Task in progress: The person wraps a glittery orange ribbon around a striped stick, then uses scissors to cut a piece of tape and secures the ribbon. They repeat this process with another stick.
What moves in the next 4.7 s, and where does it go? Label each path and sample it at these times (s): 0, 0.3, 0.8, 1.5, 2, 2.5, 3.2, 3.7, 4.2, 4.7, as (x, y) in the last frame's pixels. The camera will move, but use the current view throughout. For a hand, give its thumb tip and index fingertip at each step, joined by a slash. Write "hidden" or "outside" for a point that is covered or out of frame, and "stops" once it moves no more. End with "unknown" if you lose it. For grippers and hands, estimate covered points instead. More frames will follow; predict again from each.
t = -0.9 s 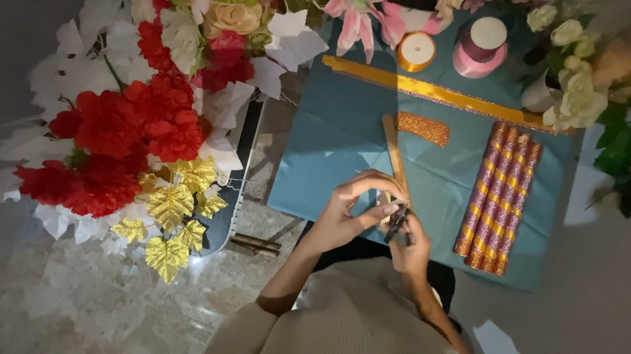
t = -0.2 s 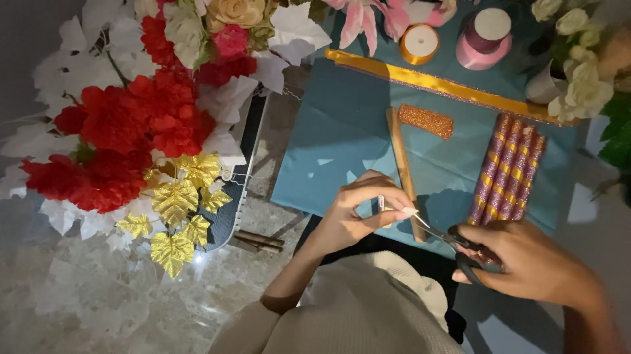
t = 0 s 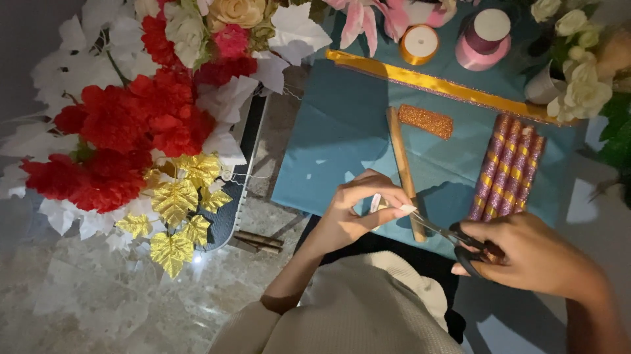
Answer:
black-handled scissors: (456, 241) (457, 239) (457, 233) (459, 235) (453, 246) (465, 248) (464, 242) (465, 236) (465, 234) (454, 214)
white tape roll: (379, 206) (375, 208) (373, 207) (373, 208) (379, 221) (378, 222) (386, 206) (378, 210) (388, 222) (378, 233)
left hand: (404, 212)/(410, 204) (409, 218)/(413, 206) (403, 208)/(406, 207) (405, 216)/(411, 209) (406, 234)/(415, 224) (405, 234)/(420, 216) (394, 208)/(411, 173) (409, 219)/(414, 171) (411, 221)/(414, 171) (390, 214)/(386, 161)
right hand: (463, 270)/(478, 260) (456, 266)/(485, 262) (468, 254)/(463, 245) (474, 254)/(477, 242) (456, 271)/(476, 249) (462, 275)/(491, 264) (473, 261)/(489, 254) (468, 263)/(481, 241) (472, 259)/(477, 248) (469, 231)/(461, 216)

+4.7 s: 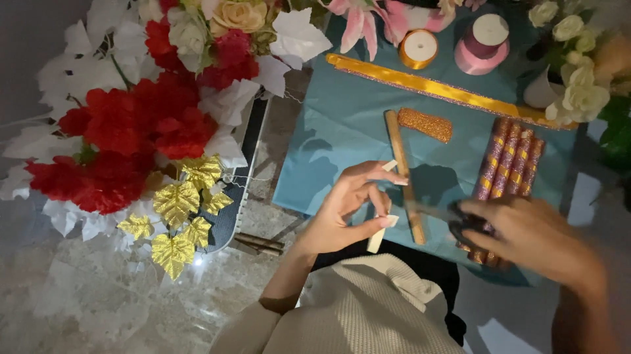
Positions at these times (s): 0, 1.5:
black-handled scissors: (455, 217) (345, 196)
white tape roll: (378, 236) (332, 225)
left hand: (390, 217)/(385, 164) (345, 175)/(326, 143)
right hand: (469, 234)/(461, 219) (343, 198)/(348, 197)

